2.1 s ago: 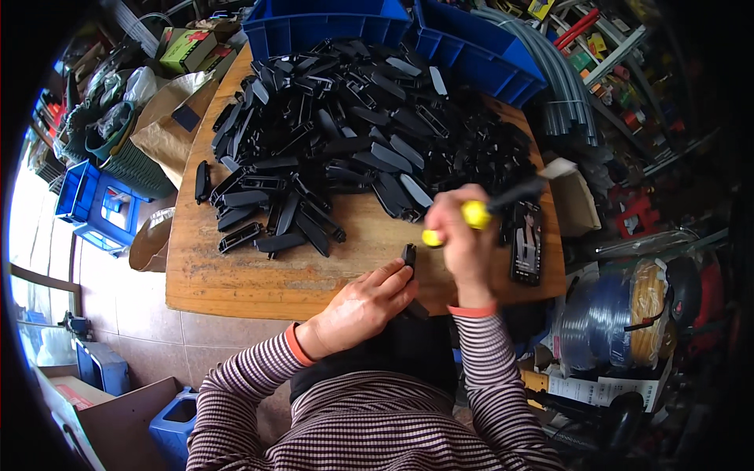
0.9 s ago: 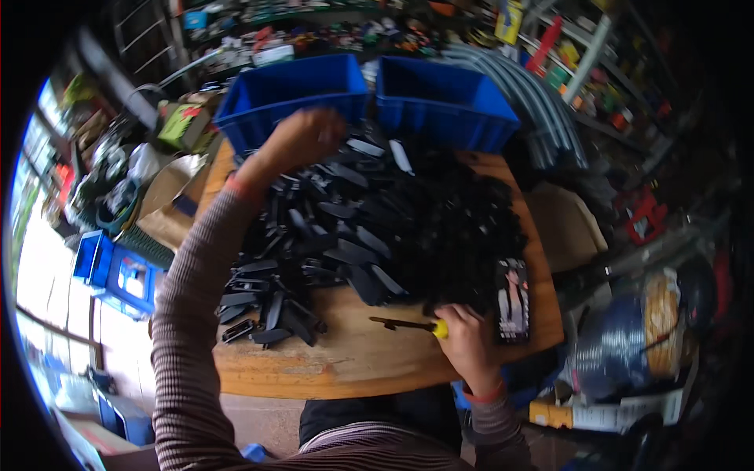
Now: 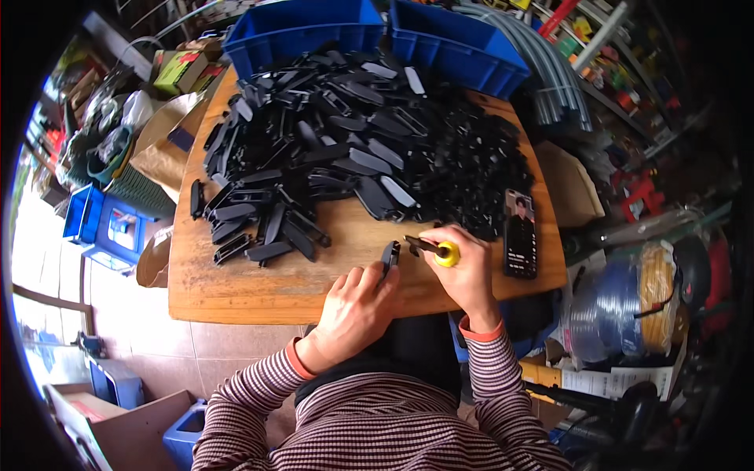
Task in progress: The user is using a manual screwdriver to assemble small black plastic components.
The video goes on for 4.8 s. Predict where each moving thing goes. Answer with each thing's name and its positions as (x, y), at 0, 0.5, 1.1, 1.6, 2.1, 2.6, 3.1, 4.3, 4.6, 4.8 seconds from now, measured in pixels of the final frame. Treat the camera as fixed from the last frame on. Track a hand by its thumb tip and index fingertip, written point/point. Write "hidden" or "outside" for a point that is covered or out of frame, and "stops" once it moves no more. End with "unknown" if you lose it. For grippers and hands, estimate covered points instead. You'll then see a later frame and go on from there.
yellow-handled screwdriver: (445, 253) (404, 262) (412, 206) (450, 235) (436, 245) (437, 251) (460, 257) (457, 207) (472, 237) (477, 244)
black plastic component: (390, 258) (384, 256) (385, 256) (381, 296) (313, 274) hidden hidden hidden hidden hidden
black plastic component: (298, 239) (298, 239) (298, 239) (298, 239) (311, 237) (320, 230) stops
black plastic component: hidden hidden hidden hidden hidden (378, 257) (366, 266) (400, 259) (406, 295) (384, 286)
left hand: (380, 301)/(391, 271) (373, 311)/(394, 282) (377, 308)/(397, 278) (363, 298)/(382, 260) (302, 272)/(316, 259) (379, 300)/(387, 294) (367, 311)/(385, 285) (390, 309)/(410, 282) (395, 286)/(418, 264) (359, 277)/(379, 256)
right hand: (418, 252)/(422, 238) (392, 251)/(392, 243) (383, 198)/(388, 205) (434, 233)/(442, 228) (427, 249)/(433, 239) (428, 253)/(431, 242) (429, 252)/(433, 240) (427, 193)/(430, 204) (462, 229)/(467, 223) (458, 243)/(464, 231)

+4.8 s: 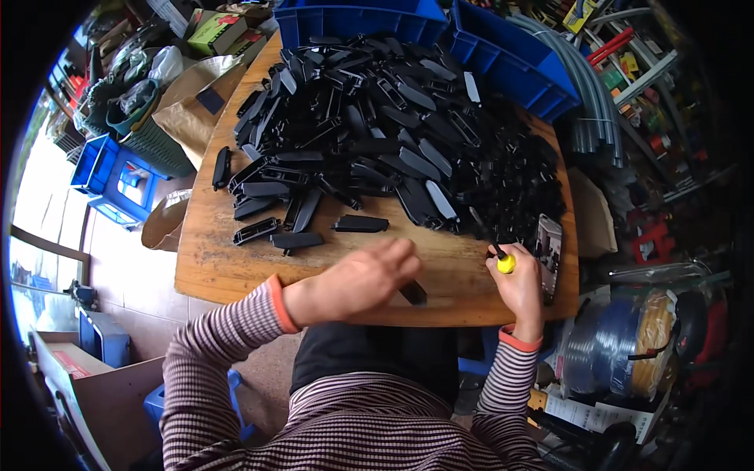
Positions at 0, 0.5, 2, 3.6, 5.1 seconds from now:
yellow-handled screwdriver: (505, 263) (484, 262) (460, 269) (496, 272) (452, 261)
black plastic component: (360, 224) (382, 235) (427, 270) hidden hidden
black plastic component: (256, 231) (256, 231) (256, 231) (227, 233) (426, 264)
left hand: (388, 278)/(412, 260) (358, 245)/(386, 222) (415, 315)/(433, 290) (270, 233)/(271, 205) (427, 291)/(430, 274)
right hand: (488, 258)/(495, 248) (475, 261)/(483, 250) (445, 268)/(447, 254) (483, 270)/(491, 264) (444, 255)/(446, 247)

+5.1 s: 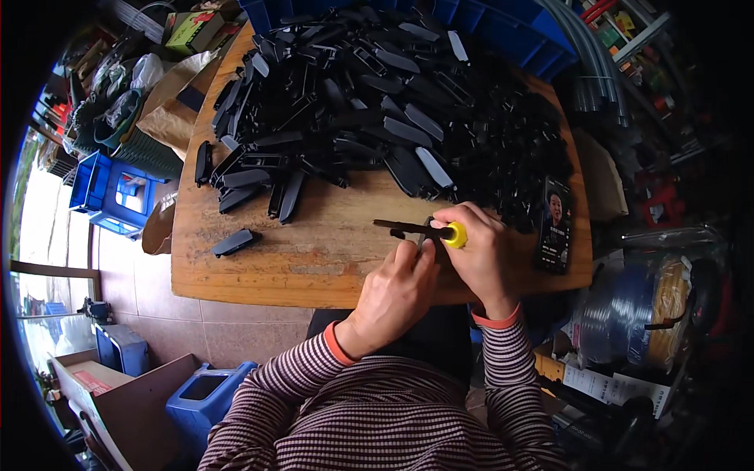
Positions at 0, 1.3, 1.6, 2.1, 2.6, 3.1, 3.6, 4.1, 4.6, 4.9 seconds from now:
yellow-handled screwdriver: (452, 234) (502, 207) (494, 206) (499, 241) (466, 257) (447, 276) (547, 219) (506, 230) (485, 217) (476, 227)
black plastic component: (234, 243) (242, 245) (273, 248) (425, 258) (430, 253) (429, 255) (432, 252) (310, 226) hidden hidden
left hand: (429, 268)/(431, 250) (255, 252)/(254, 210) (276, 261)/(275, 238) (414, 290)/(433, 271) (424, 311)/(441, 291) (420, 319)/(434, 303) (427, 305)/(447, 285) (323, 238)/(321, 214) (280, 213)/(287, 193) (341, 239)/(360, 225)
right hand: (444, 228)/(445, 219) (484, 201)/(492, 197) (481, 204)/(492, 198) (472, 234)/(478, 223) (449, 249)/(449, 240) (440, 259)/(438, 252) (506, 195)/(503, 203) (491, 224)/(499, 220) (473, 217)/(483, 206) (468, 225)/(478, 215)

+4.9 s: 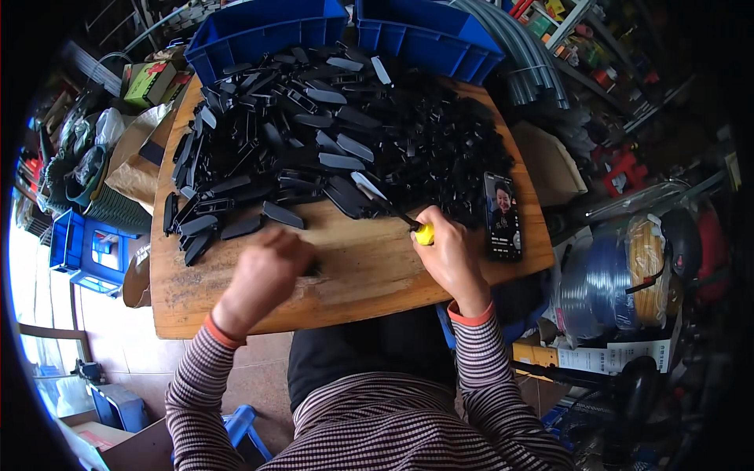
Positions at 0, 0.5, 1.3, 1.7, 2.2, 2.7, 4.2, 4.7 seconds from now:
yellow-handled screwdriver: (424, 234) (429, 248) (391, 268) (406, 211) (448, 208) (450, 215) (431, 242) (407, 257)
black plastic component: (309, 266) (368, 256) (376, 258) (380, 261) (391, 293) (278, 246) hidden hidden
black plastic component: (243, 227) (243, 227) (243, 227) (243, 227) (243, 227) hidden (382, 250) (379, 247)
left hand: (300, 266)/(315, 250) (367, 305)/(384, 284) (374, 314)/(388, 290) (376, 311)/(389, 285) (366, 293)/(382, 274) (268, 250)/(270, 229) (372, 302)/(385, 282) (375, 300)/(388, 285)
right hand: (416, 234)/(424, 223) (406, 249)/(408, 238) (389, 258)/(384, 249) (372, 212)/(378, 219) (436, 206)/(443, 198) (437, 213)/(444, 202) (406, 241)/(407, 229) (394, 250)/(392, 243)

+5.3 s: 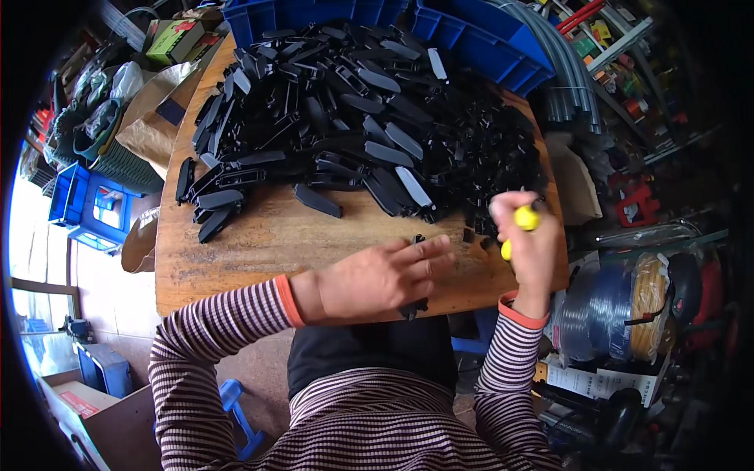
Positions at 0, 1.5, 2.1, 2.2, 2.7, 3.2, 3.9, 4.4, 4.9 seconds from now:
yellow-handled screwdriver: (527, 218) (456, 255) (446, 253) (443, 255) (440, 264) (489, 217) (465, 244) (457, 254) (466, 243)
black plastic component: (318, 201) (408, 248) (415, 260) (415, 259) (420, 258) (426, 258) hidden hidden hidden
left hand: (409, 288)/(428, 275) (387, 281)/(405, 256) (410, 316)/(423, 289) (411, 315)/(423, 289) (417, 319)/(430, 294) (417, 317)/(439, 288) (377, 205)/(392, 191) (373, 265)/(385, 251) (393, 314)/(407, 279)
right hand: (495, 206)/(494, 205) (432, 247)/(438, 237) (432, 247)/(436, 238) (432, 248)/(435, 239) (432, 261)/(433, 248) (464, 201)/(460, 213) (455, 243)/(462, 232) (450, 252)/(451, 240) (453, 254)/(459, 236)

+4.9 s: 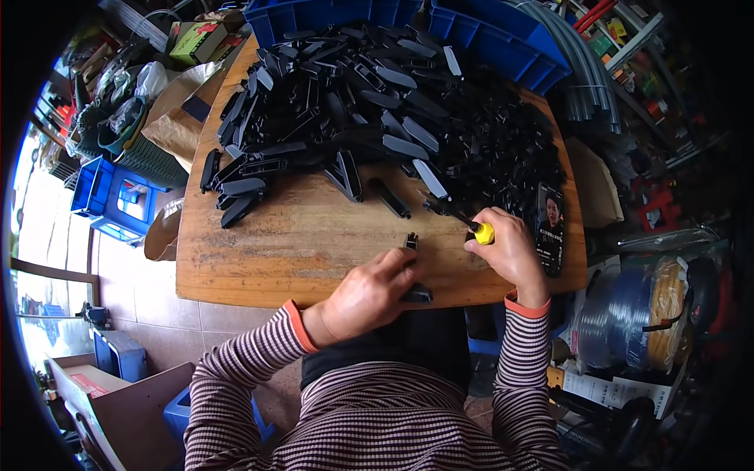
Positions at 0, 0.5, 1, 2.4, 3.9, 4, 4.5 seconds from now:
yellow-handled screwdriver: (483, 233) (442, 256) (432, 262) (487, 228) (468, 222) (486, 206) (516, 212)
black plastic component: (390, 198) (390, 198) (390, 198) hidden (425, 241) (425, 241) (430, 276)
left hand: (408, 301)/(423, 265) (408, 301)/(428, 272) (415, 303)/(428, 281) (400, 225)/(421, 209) (420, 294)/(436, 277) (420, 295)/(437, 277) (421, 271)/(442, 253)
right hand: (470, 244)/(476, 226) (435, 251)/(433, 240) (436, 257)/(432, 250) (475, 229)/(482, 220) (438, 227)/(444, 217) (442, 216)/(449, 209) (504, 201)/(510, 198)

